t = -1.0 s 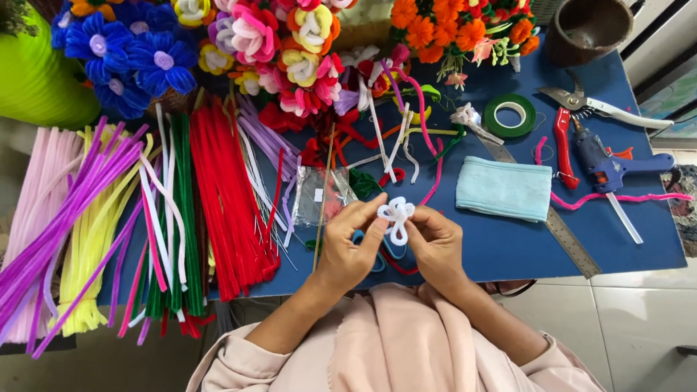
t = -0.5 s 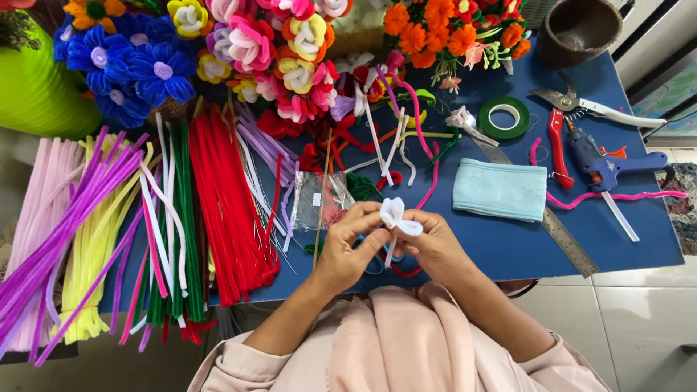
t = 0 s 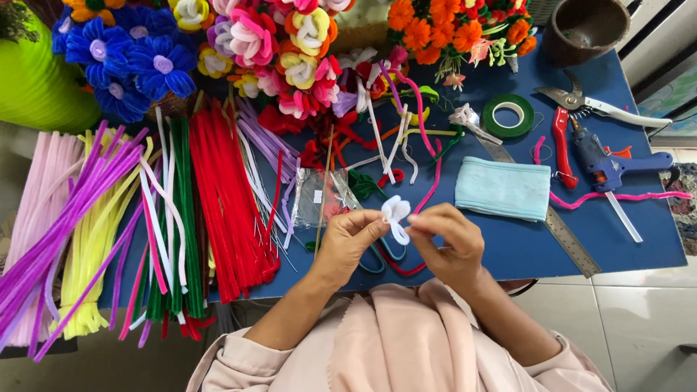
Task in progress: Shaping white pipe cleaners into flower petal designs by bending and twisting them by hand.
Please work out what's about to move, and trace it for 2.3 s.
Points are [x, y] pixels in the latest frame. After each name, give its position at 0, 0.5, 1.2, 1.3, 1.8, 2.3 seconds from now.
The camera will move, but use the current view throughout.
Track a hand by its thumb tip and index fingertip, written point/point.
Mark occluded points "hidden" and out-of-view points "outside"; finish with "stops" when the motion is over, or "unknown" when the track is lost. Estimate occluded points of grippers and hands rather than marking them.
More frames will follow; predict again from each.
left hand: [390, 219]/[395, 216] [393, 221]/[395, 217] [397, 228]/[398, 225] [396, 226]/[400, 225] [393, 234]/[400, 233] [390, 228]/[398, 227]
right hand: [407, 225]/[406, 217] [399, 230]/[396, 228] [402, 227]/[399, 230] [401, 228]/[397, 229] [410, 224]/[400, 227] [409, 225]/[401, 220]

